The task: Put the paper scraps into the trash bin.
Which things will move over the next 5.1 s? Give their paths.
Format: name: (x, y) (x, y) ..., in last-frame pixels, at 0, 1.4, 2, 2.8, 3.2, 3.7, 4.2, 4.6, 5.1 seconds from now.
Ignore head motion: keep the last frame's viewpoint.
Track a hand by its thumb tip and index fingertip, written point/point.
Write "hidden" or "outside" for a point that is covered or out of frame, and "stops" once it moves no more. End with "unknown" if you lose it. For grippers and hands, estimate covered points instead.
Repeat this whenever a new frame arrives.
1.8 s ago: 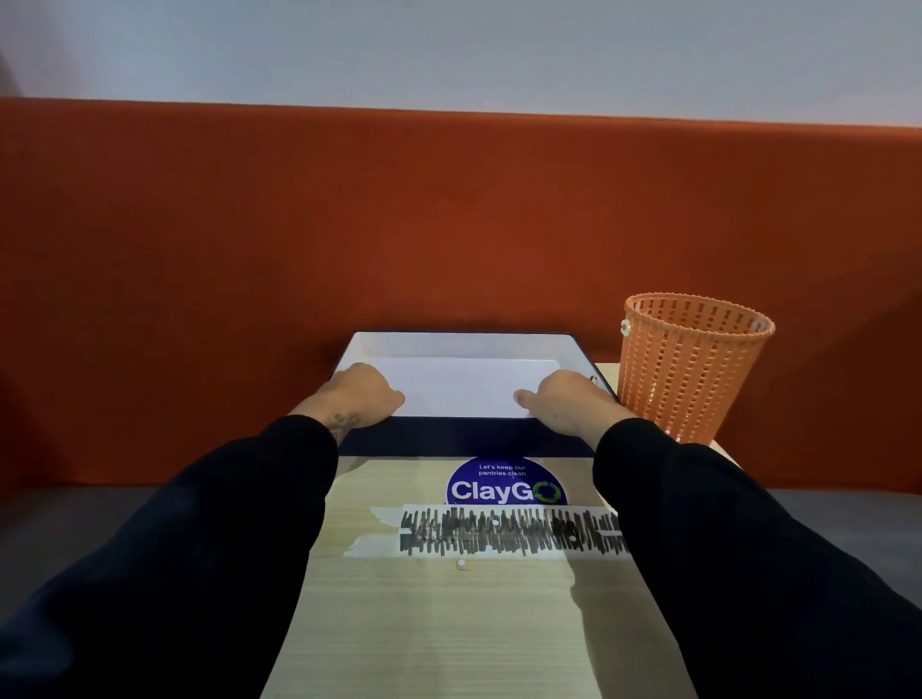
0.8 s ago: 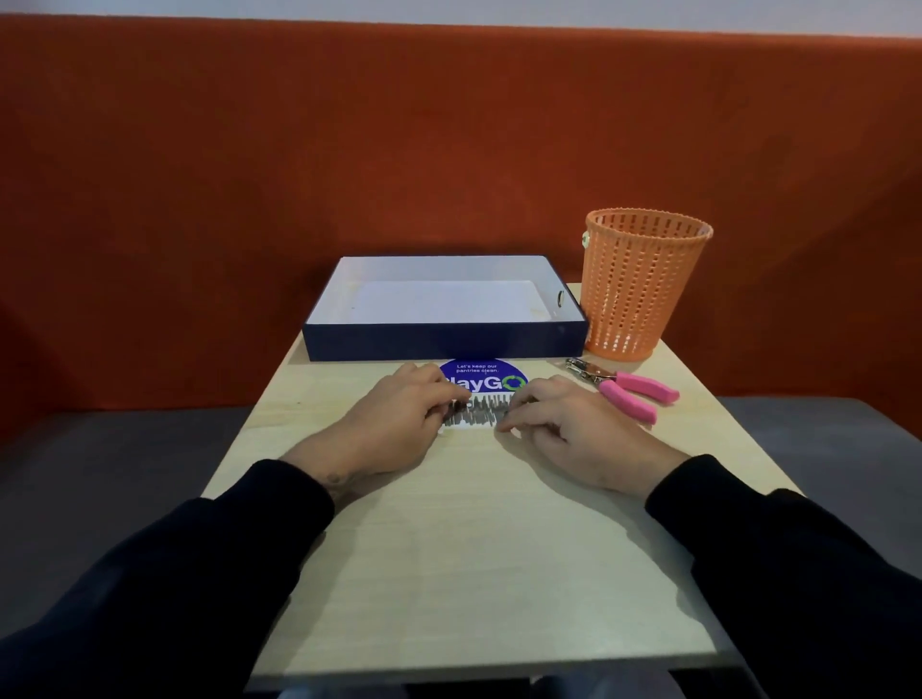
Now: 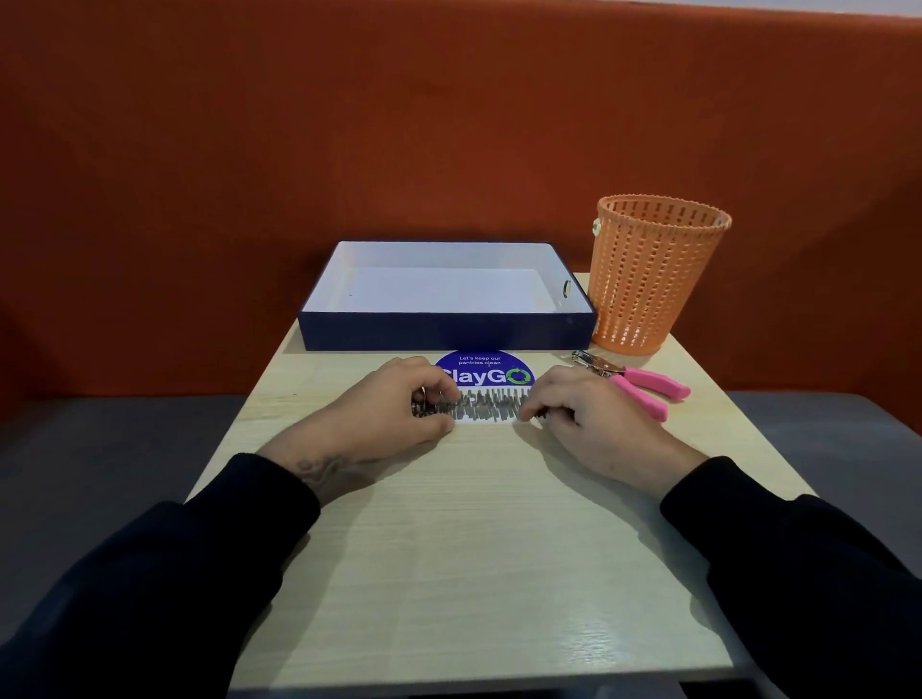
tiny white paper scraps: (446, 424) (446, 424) (446, 424) (446, 424) (446, 424) (469, 429) (494, 434) (504, 426) hidden
left hand: (454, 417)/(458, 394) (442, 394)/(474, 402) (439, 393)/(456, 392) (429, 393)/(452, 401) (422, 398)/(450, 404) (432, 397)/(453, 397) (442, 407)/(461, 409) (456, 407)/(468, 419) (468, 417)/(484, 421)
right hand: (556, 409)/(520, 421) (525, 417)/(495, 418) (509, 417)/(465, 417) (501, 414)/(461, 422) (506, 418)/(461, 419) (500, 420)/(457, 419) (503, 424)/(496, 426) (516, 419)/(506, 419) (518, 426)/(499, 433)

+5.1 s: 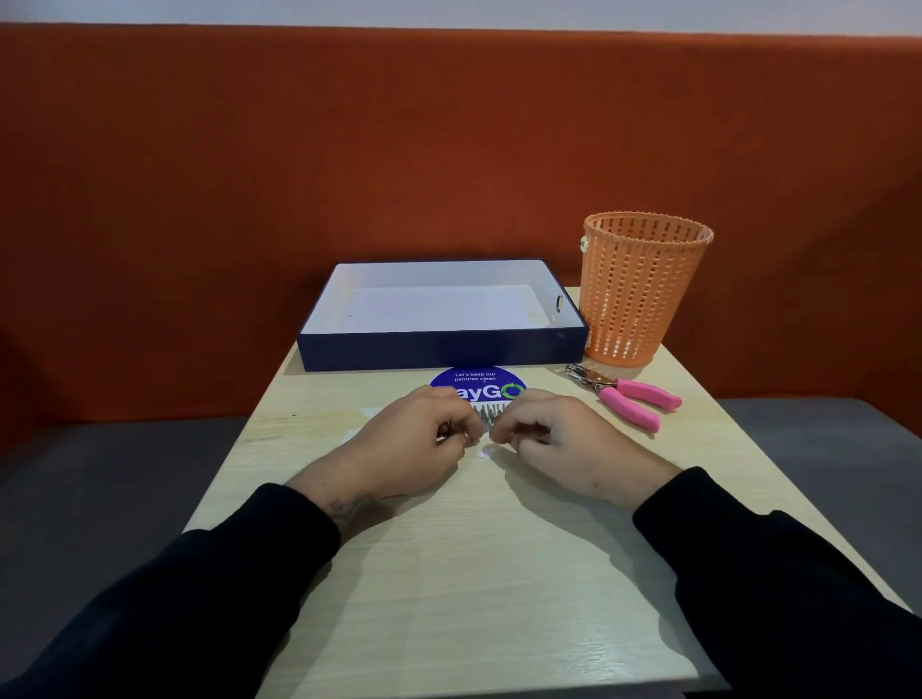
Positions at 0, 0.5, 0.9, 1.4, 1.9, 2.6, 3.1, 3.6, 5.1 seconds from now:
tiny white paper scraps: hidden hidden hidden (488, 434) (530, 383) (669, 196) (661, 222) hidden hidden
left hand: (463, 433)/(479, 436) (465, 425)/(473, 424) (460, 422)/(472, 425) (460, 426)/(477, 426) (487, 433)/(499, 428) (613, 221)/(616, 225) (638, 228)/(641, 238) (620, 233)/(632, 224) (494, 446)/(487, 453)
right hand: (511, 440)/(493, 448) (500, 443)/(491, 444) (480, 449)/(468, 447) (494, 435)/(501, 443) (527, 380)/(531, 399) (669, 180)/(661, 202) (669, 211)/(651, 229) (665, 196)/(655, 198) (531, 429)/(508, 425)

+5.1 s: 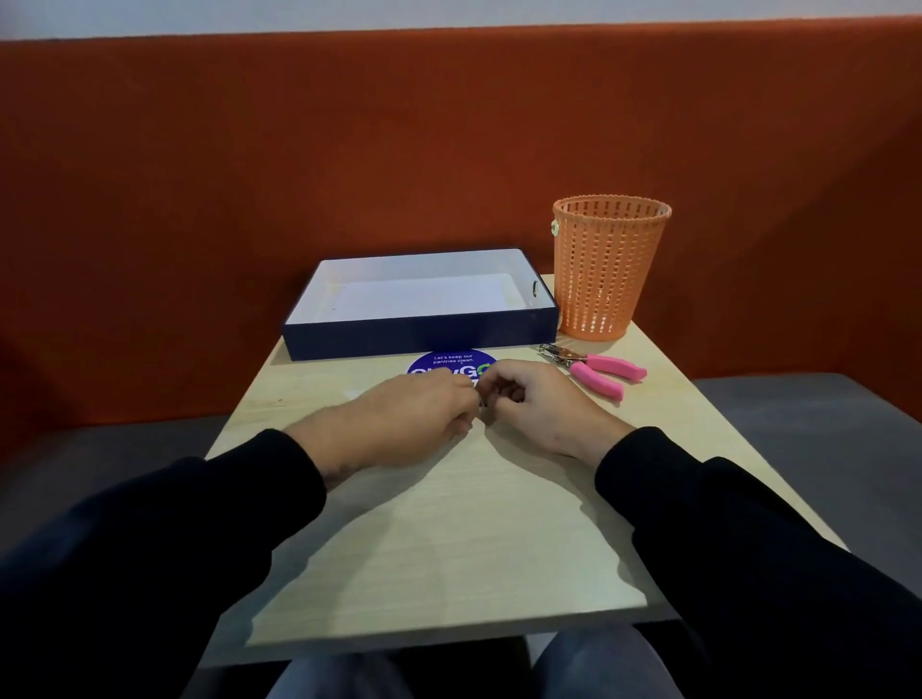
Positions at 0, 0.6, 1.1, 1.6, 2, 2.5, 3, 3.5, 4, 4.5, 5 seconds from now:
small white paper dot: hidden (451, 396) (450, 393) (463, 334) (564, 178) (593, 204) (590, 213) (592, 215) (590, 212) hidden hidden
left hand: (466, 419)/(460, 425) (442, 393)/(443, 404) (444, 394)/(443, 404) (458, 331)/(461, 344) (563, 168)/(566, 181) (596, 192)/(598, 204) (586, 206)/(600, 202) (591, 208)/(600, 200) (593, 200)/(600, 196) (595, 209)/(606, 192) (602, 182)/(606, 179)
right hand: (502, 403)/(480, 400) (461, 426)/(446, 424) (478, 406)/(482, 419) (512, 332)/(515, 351) (611, 158)/(603, 176) (628, 184)/(617, 200) (639, 208)/(613, 202) (637, 211)/(613, 206) (634, 209)/(612, 205) (632, 210)/(612, 207) (630, 190)/(612, 188)

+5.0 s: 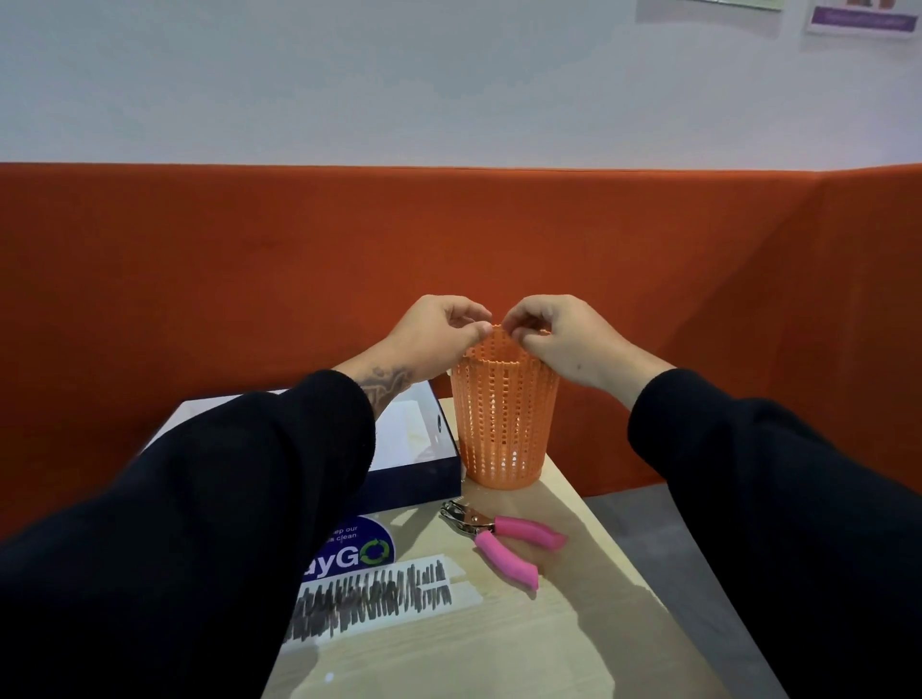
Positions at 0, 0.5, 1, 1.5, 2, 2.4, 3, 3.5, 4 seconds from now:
small white paper dot: (329, 676) (329, 676) (329, 676) (338, 676) (371, 604) (432, 471) (506, 340) (507, 346) hidden
left hand: (488, 323)/(494, 319) (368, 495)/(382, 493) (332, 580)/(348, 580) (331, 579)/(347, 576) (331, 578)/(347, 577) (379, 477)/(388, 466) (476, 362)/(486, 358) (475, 360)/(487, 354) (473, 361)/(488, 349)
right hand: (520, 331)/(501, 329) (388, 511)/(372, 510) (382, 650)/(328, 668) (381, 647)/(328, 671) (363, 632)/(366, 612) (430, 473)/(430, 481) (500, 343)/(504, 345) (518, 347)/(503, 352) (509, 349)/(507, 353)

